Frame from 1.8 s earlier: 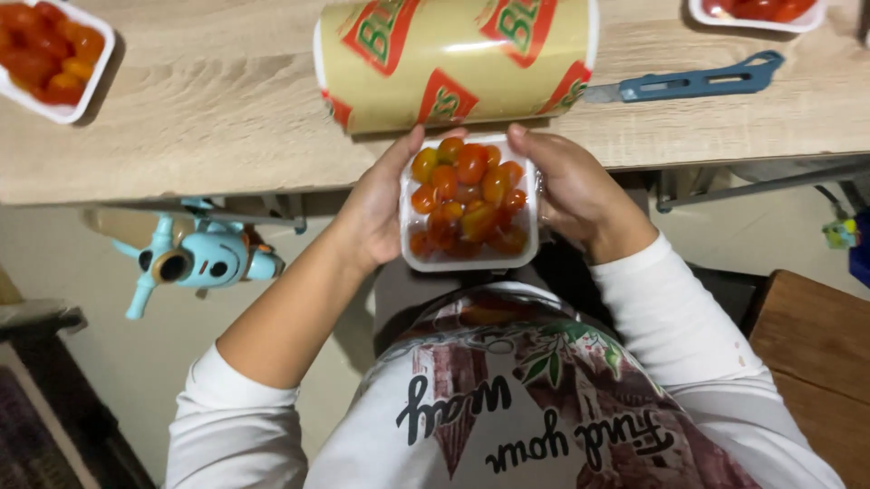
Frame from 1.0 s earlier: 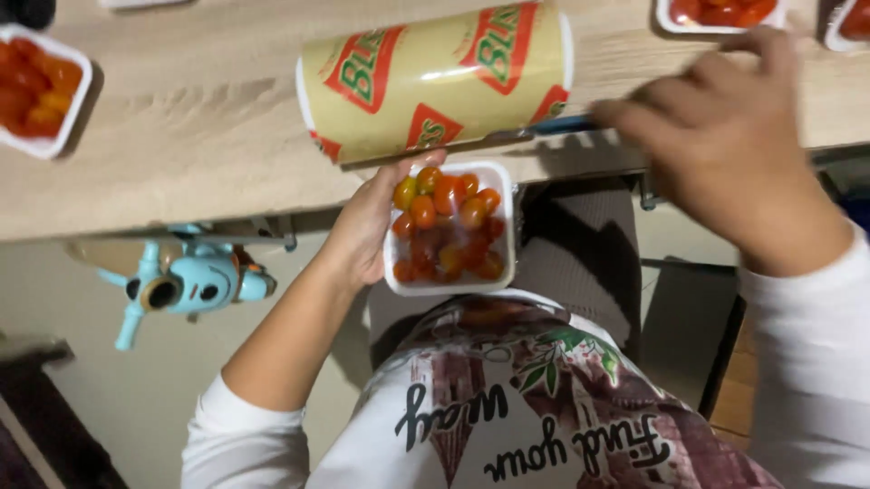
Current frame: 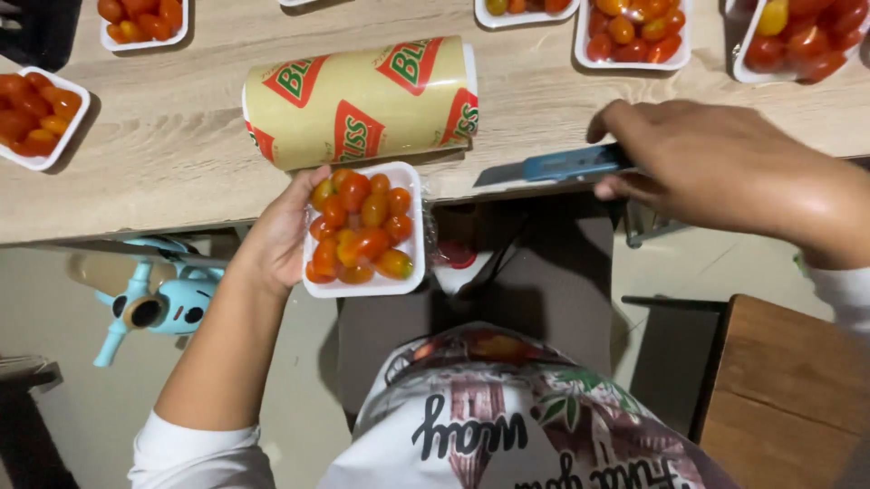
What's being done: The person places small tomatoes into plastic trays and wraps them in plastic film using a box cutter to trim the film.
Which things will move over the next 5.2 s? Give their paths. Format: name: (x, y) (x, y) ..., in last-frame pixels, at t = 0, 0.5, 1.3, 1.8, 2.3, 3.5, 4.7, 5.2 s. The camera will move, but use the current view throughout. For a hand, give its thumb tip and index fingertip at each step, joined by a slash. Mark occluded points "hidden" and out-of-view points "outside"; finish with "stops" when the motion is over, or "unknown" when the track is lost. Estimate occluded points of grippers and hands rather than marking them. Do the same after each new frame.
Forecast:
white tray of red and yellow-green tomatoes: (363, 230) (362, 211) (358, 219) (382, 307) (427, 331) (451, 287) (444, 296) (449, 300)
blue box cutter: (571, 166) (461, 129) (362, 125) (361, 181) (446, 163) stops
left hand: (331, 169)/(365, 180) (336, 165)/(384, 171) (333, 164)/(367, 176) (344, 238)/(391, 239) (377, 280)/(417, 263) (386, 254)/(448, 246) (373, 254)/(434, 256) (379, 254)/(440, 269)
right hand: (598, 193)/(610, 139) (521, 114)/(506, 112) (377, 85)/(380, 91) (396, 174)/(367, 164) (504, 221)/(488, 205) (578, 230)/(574, 216) (530, 261)/(527, 254) (507, 276)/(502, 273)

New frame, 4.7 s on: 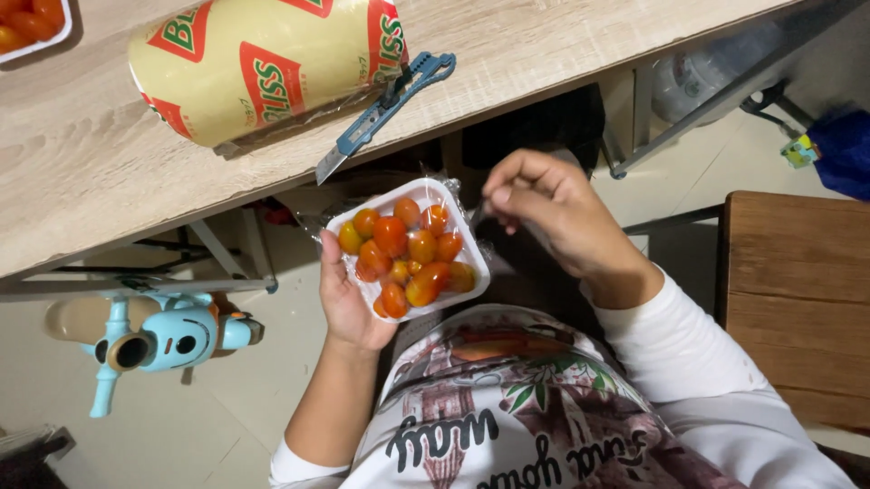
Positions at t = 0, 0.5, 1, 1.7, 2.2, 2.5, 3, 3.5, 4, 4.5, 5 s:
white tray of red and yellow-green tomatoes: (406, 250) (411, 251) (413, 247) (404, 249) (414, 250) (420, 252) (438, 259) (478, 261) (483, 267) (480, 241) (412, 213)
left hand: (317, 222)/(383, 208) (321, 219)/(392, 220) (324, 225)/(396, 200) (316, 232)/(381, 207) (337, 234)/(394, 209) (348, 233)/(398, 213) (350, 244)/(419, 216) (409, 230)/(464, 216) (401, 240)/(452, 226) (385, 196)/(444, 177) (320, 247)/(382, 180)
right hand: (492, 193)/(488, 187) (472, 216)/(467, 215) (497, 196)/(493, 199) (491, 224)/(478, 209) (461, 201)/(462, 198) (487, 174)/(485, 184) (515, 148)/(512, 158) (454, 195)/(470, 218) (487, 178)/(464, 189) (523, 178)/(499, 173) (475, 252)/(481, 212)

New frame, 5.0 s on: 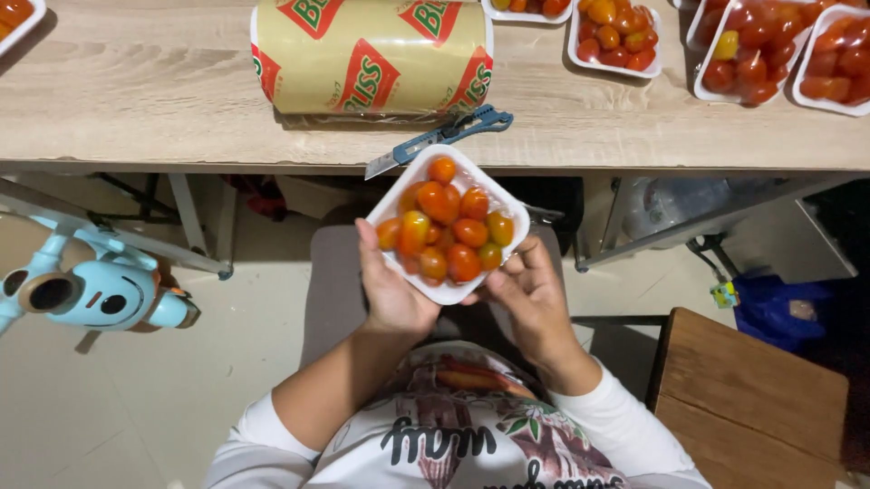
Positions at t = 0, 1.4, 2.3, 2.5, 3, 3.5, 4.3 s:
white tray of red and yellow-green tomatoes: (446, 224) (458, 269) (467, 271) (466, 274) (473, 281) (493, 307) (479, 280)
left hand: (357, 226)/(427, 188) (406, 235)/(456, 240) (428, 242)/(461, 243) (432, 242)/(459, 246) (425, 254)/(474, 257) (457, 273)/(488, 280) (452, 237)/(472, 250)
right hand: (491, 274)/(502, 243) (543, 240)/(529, 258) (538, 241)/(528, 243) (552, 229)/(544, 235) (569, 211)/(560, 219) (514, 246)/(507, 243) (507, 257)/(482, 248)

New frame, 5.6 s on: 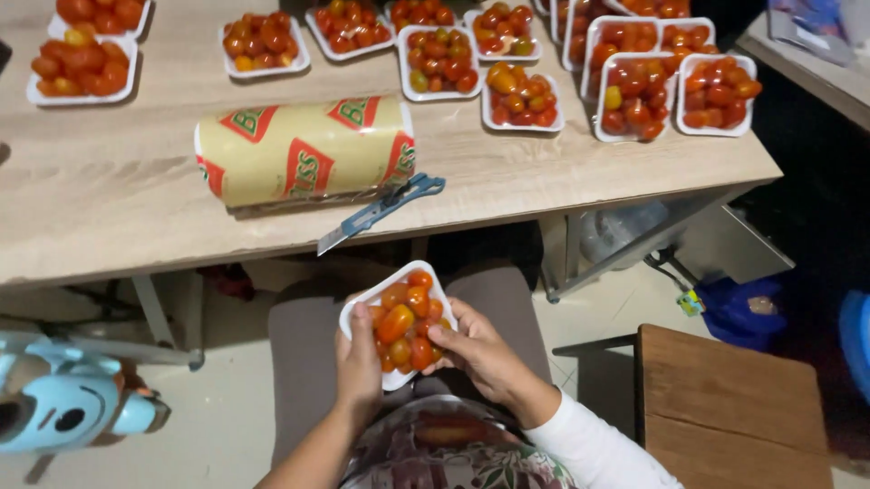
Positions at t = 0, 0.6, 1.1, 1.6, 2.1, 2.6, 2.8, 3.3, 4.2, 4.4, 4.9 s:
white tray of red and yellow-green tomatoes: (400, 325) (411, 346) (511, 64) (371, 42) (363, 62) stops
white tray of red and orange tomatoes: hidden outside outside outside outside outside outside (64, 249) (358, 275) (397, 269) (469, 255)
blue box cutter: (381, 211) (381, 211) (381, 211) (381, 211) (381, 211) (375, 207) (410, 202) (521, 179) stops
left hand: (358, 306)/(382, 296) (343, 325)/(385, 302) (329, 342)/(356, 331) (264, 339)/(278, 324) outside outside outside (80, 303)/(103, 306) (349, 338)/(355, 320) (389, 332)/(389, 308) (255, 233)/(208, 208)
right hand: (429, 329)/(422, 311) (420, 327)/(413, 294) (524, 25)/(516, 29) (355, 17)/(362, 12) (470, 46)/(474, 25) (379, 234)/(357, 209) (400, 235)/(381, 211) (524, 191)/(524, 179) (431, 254)/(383, 253) (464, 252)/(419, 248) (528, 244)/(490, 241)

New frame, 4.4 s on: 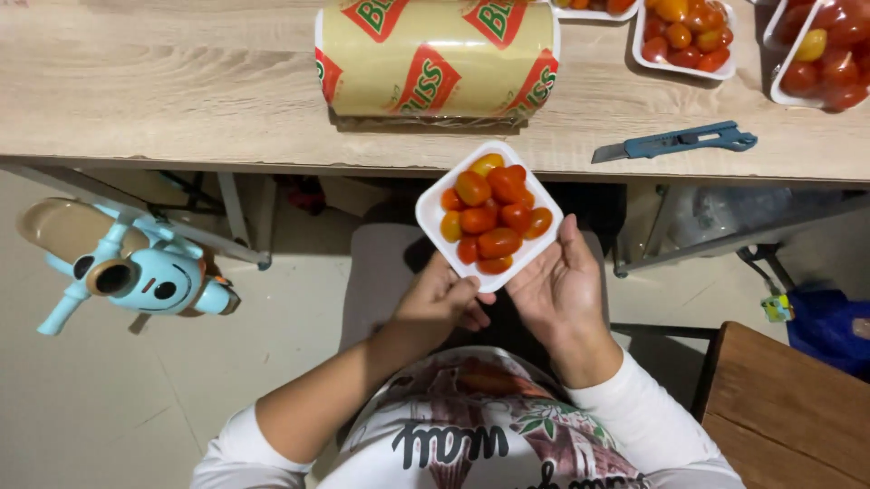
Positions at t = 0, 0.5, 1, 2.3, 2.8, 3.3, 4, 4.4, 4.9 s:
white tray of red and orange tomatoes: (489, 216) (570, 214) (676, 216) (682, 195) (671, 199) (671, 128) outside (450, 1) outside
yellow roll of plastic film: (436, 57) (436, 57) (426, 68) (428, 78) (427, 75) (427, 75) (427, 87) (427, 81) (429, 55)
left hand: (475, 280)/(474, 255) (363, 153)/(320, 118) (328, 32)/(340, 41) (495, 68)/(492, 37) (472, 23)/(478, 29) (496, 58)/(502, 46) (451, 62)/(434, 63) outside/(469, 12) outside
right hand: (574, 212)/(523, 198) (649, 216)/(604, 204) (767, 229)/(720, 190) (777, 205)/(727, 167) (762, 207)/(718, 177) (796, 103)/(715, 78) outside outside outside

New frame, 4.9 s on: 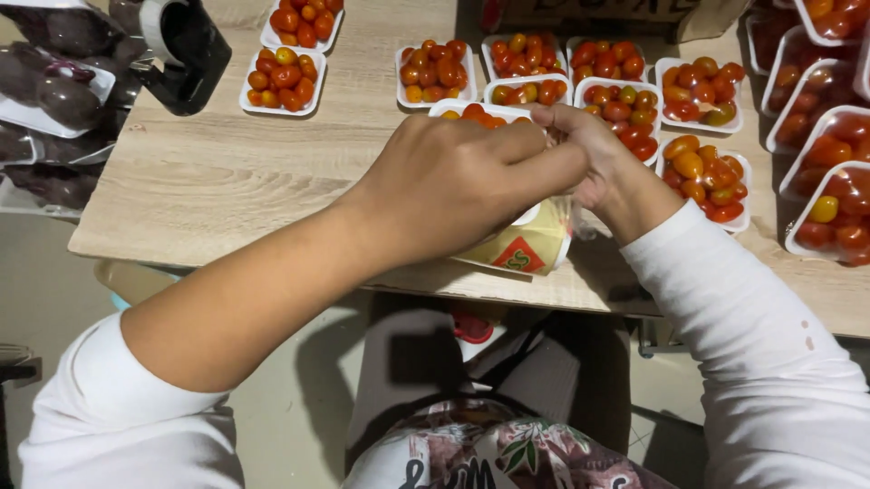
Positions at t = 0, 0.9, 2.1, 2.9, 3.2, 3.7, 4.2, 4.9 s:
white tray of red and orange tomatoes: (484, 129) (487, 192) (474, 203) (481, 200) (484, 200) (488, 201) (484, 196) (483, 193)
left hand: (540, 148)/(544, 166) (579, 78)/(596, 90) (497, 84)/(496, 105) (458, 108)/(479, 75) (433, 133)/(468, 76) (348, 94)/(410, 82) (381, 89)/(388, 55) (441, 128)/(435, 100)
right hand: (535, 114)/(533, 113) (531, 124)/(552, 133) (572, 93)/(503, 121) (534, 106)/(532, 117) (537, 104)/(533, 119) (542, 106)/(540, 119) (541, 99)/(528, 119) (540, 96)/(528, 117)

